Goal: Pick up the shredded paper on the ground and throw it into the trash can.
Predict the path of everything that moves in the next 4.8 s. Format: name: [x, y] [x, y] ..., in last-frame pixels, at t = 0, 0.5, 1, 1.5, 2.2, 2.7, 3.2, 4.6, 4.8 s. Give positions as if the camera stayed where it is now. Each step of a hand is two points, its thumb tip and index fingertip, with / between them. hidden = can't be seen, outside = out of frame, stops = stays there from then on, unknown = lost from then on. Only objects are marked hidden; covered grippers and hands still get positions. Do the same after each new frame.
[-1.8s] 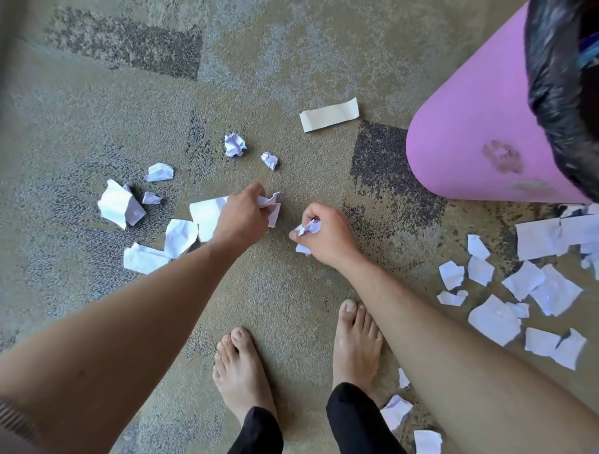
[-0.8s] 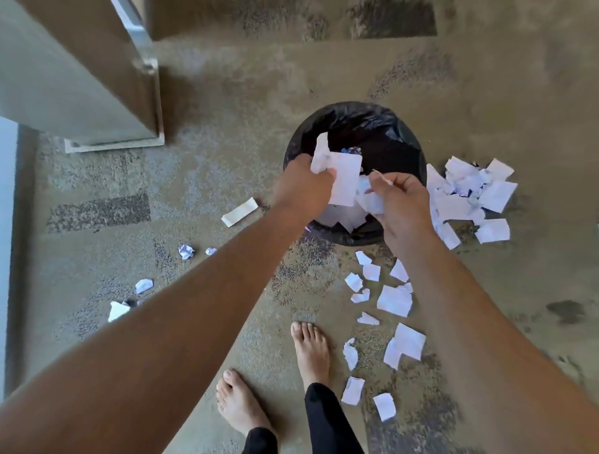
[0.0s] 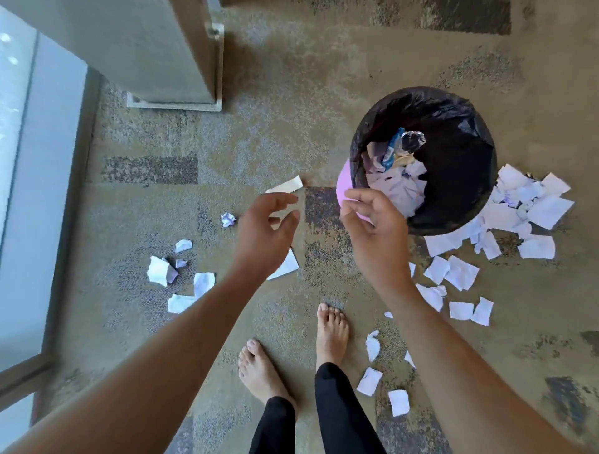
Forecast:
white rectangular paper: [285, 266] [285, 266] [285, 266] [285, 266] [279, 265] [214, 284] [207, 293] [216, 270] [225, 273]
beige paper strip: [285, 186] [285, 186] [278, 197] [275, 250] [270, 260] [202, 275] [201, 289] [198, 243] [213, 243]
folded white paper scrap: [181, 303] [181, 303] [181, 303] [181, 303] [181, 300] [180, 303] [178, 306] [190, 291] [200, 291]
curled white paper scrap: [204, 284] [204, 284] [204, 284] [204, 284] [204, 284] [197, 291] [193, 298] hidden hidden
bunch of crumpled paper scraps: [162, 271] [162, 271] [162, 271] [162, 271] [162, 271] [162, 271] [162, 271] [198, 250] [212, 250]
left hand: [295, 211]/[299, 200] [236, 249]/[225, 229] [253, 225]/[248, 217] [218, 260]/[223, 256] [191, 289]/[172, 299] [194, 297]/[170, 297] [187, 301]/[176, 300] [183, 267]/[183, 269] [194, 265]/[194, 268]
right hand: [346, 208]/[347, 194] [282, 230]/[278, 221] [280, 205]/[275, 192] [273, 256]/[270, 245] [267, 271]/[263, 257] [196, 286]/[200, 275] [201, 300]/[194, 291] [193, 261]/[192, 256] [203, 268]/[197, 262]

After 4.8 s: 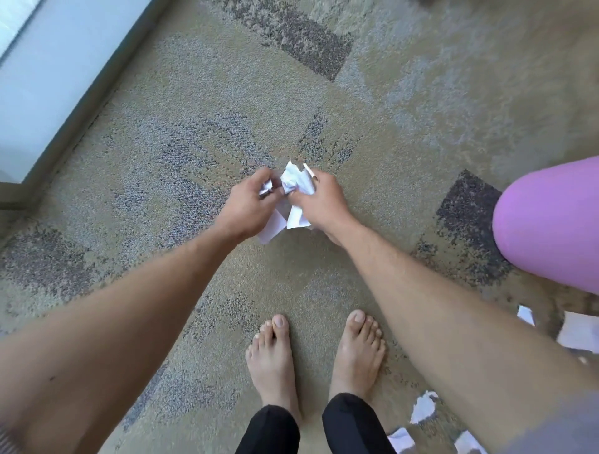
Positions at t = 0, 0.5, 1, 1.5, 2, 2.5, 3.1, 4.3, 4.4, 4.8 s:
white rectangular paper: [297, 218] [512, 243] outside hidden hidden hidden hidden hidden hidden hidden
beige paper strip: [309, 171] [541, 195] outside outside stops
crumpled paper ball: hidden [503, 172] outside hidden hidden hidden hidden hidden hidden hidden
folded white paper scrap: [272, 225] outside hidden hidden hidden hidden hidden hidden hidden hidden
bunch of crumpled paper scraps: [296, 181] [474, 190] outside outside outside outside hidden hidden hidden hidden
bunch of small paper scraps: hidden outside outside outside outside outside outside outside outside [436, 442]
pair of flat paper scraps: hidden [570, 439] [570, 439] [570, 439] [570, 439] [570, 439] [570, 439] [570, 439] [475, 424] [493, 427]
left hand: [284, 185]/[280, 189] [526, 191]/[542, 191] outside outside outside outside [492, 449]/[518, 439] [449, 442]/outside [462, 444]/outside [519, 443]/outside
right hand: [290, 196]/[287, 184] [528, 192]/[529, 189] outside outside outside outside outside outside outside [429, 435]/[441, 436]

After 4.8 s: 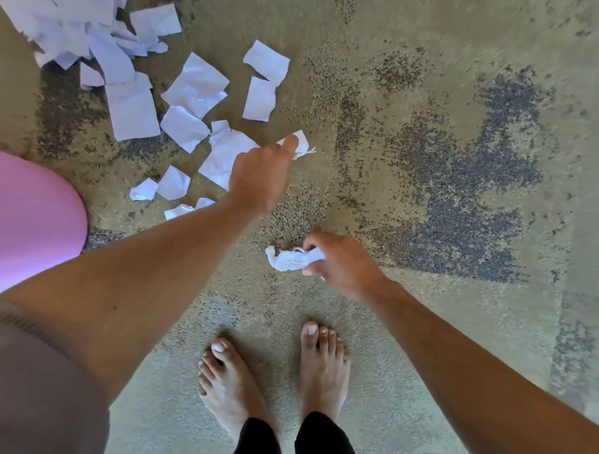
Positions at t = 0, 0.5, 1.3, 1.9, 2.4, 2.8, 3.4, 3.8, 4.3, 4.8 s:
bunch of small paper scraps: [311, 256] [276, 259] [92, 161] outside hidden hidden hidden hidden hidden hidden
wrinkled paper scrap: [289, 259] [277, 261] hidden hidden hidden hidden hidden hidden hidden hidden
pair of flat paper scraps: [298, 144] [199, 201] outside outside hidden hidden hidden hidden hidden hidden
bunch of tiny paper scraps: [170, 194] [170, 194] [170, 194] [170, 194] [170, 194] [170, 194] [170, 194] [187, 181] [116, 180] hidden
creased white paper square: [225, 157] [225, 157] [225, 157] [225, 157] [225, 157] [225, 157] [225, 157] [226, 160] [209, 156] outside
left hand: [276, 160]/[288, 141] [197, 203]/[180, 186] outside outside unknown
right hand: [305, 267]/[305, 247] [282, 277]/[268, 250] [53, 131]/[57, 121] outside outside [207, 178]/[221, 137] [224, 190]/[204, 150] [228, 165]/[230, 150] [202, 167]/[220, 164] outside

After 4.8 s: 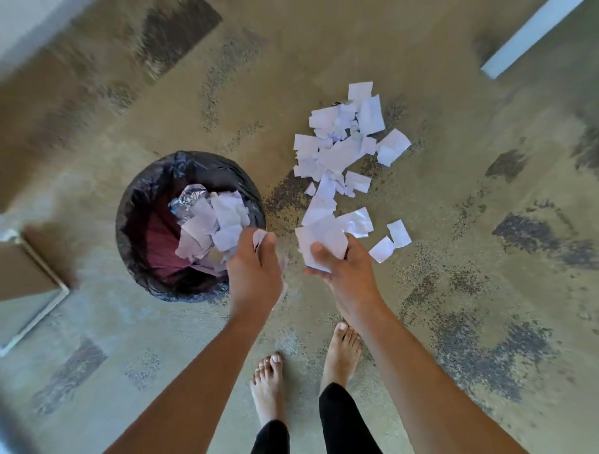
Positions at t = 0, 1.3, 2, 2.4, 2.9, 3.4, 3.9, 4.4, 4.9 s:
bunch of flat paper scraps: [354, 223] [354, 223] [354, 223] [358, 227] [355, 237] [355, 230] [350, 248] [295, 210] [195, 226]
pair of small paper squares: [390, 242] [390, 242] [390, 242] [380, 245] [368, 257] [365, 238] [374, 244] [341, 210] [219, 218]
left hand: [268, 233]/[270, 240] [328, 234]/[315, 219] [351, 260]/[357, 215] [346, 258]/[369, 222] [339, 249]/[346, 246] [351, 238]/[350, 235] [349, 245]/[350, 244] [285, 206]/[273, 218] [173, 213]/[159, 205]
right hand: [314, 245]/[317, 234] [353, 233]/[358, 220] [387, 256]/[408, 230] [376, 253]/[386, 226] [372, 255]/[370, 247] [365, 237]/[366, 231] [368, 246]/[371, 240] [328, 205]/[335, 195] [212, 223]/[223, 178]

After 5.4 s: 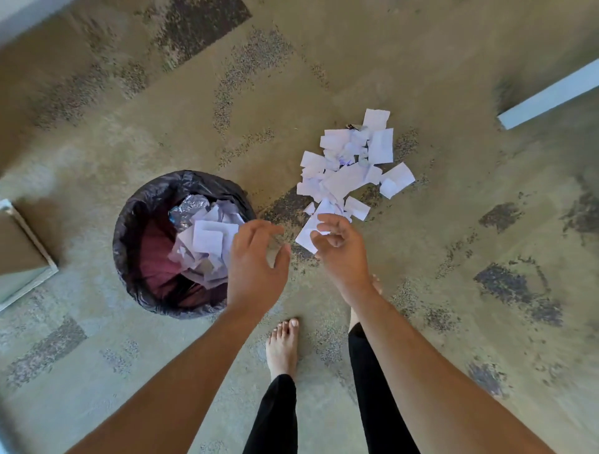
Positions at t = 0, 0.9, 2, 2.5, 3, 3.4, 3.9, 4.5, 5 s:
large white paper scrap: [344, 180] [344, 180] [347, 184] [308, 179] [183, 231] [178, 228] hidden hidden hidden
overlapping white paper scraps: [397, 180] [397, 180] [380, 195] [369, 176] [245, 205] [225, 223] hidden hidden hidden
bunch of torn paper pieces: hidden [339, 216] [339, 216] [339, 216] [339, 216] [339, 216] [339, 216] [339, 216] [322, 217]
left hand: [284, 244]/[279, 231] [348, 188]/[318, 160] [342, 196]/[340, 183] [317, 190]/[301, 176] [205, 241]/[178, 234] [197, 240]/[166, 235] [309, 223]/[297, 206] [325, 238]/[302, 217] [318, 227]/[311, 224]
right hand: [312, 233]/[317, 220] [390, 180]/[417, 163] [375, 199]/[383, 194] [357, 180]/[372, 173] [238, 216]/[239, 204] [226, 237]/[207, 212] [314, 206]/[313, 189] [339, 214]/[355, 200] [329, 216]/[331, 200]

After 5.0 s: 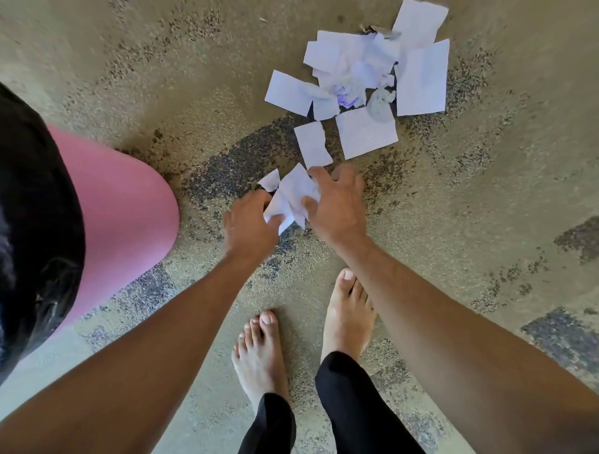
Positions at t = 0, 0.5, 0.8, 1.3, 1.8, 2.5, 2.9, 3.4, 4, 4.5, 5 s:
bunch of torn paper pieces: [293, 197] [294, 195] [292, 196] [272, 236] hidden outside outside hidden hidden hidden hidden
pile of torn white paper: [358, 82] [358, 82] [358, 82] [358, 82] [358, 82] [358, 82] [358, 82] [358, 82] [367, 98] [370, 98] hidden
left hand: [281, 214]/[271, 207] [279, 197]/[283, 184] [283, 194]/[293, 175] [250, 216]/[256, 195] unknown
right hand: [303, 198]/[311, 169] [309, 194]/[306, 170] [298, 187]/[295, 176] [311, 216]/[305, 183] unknown

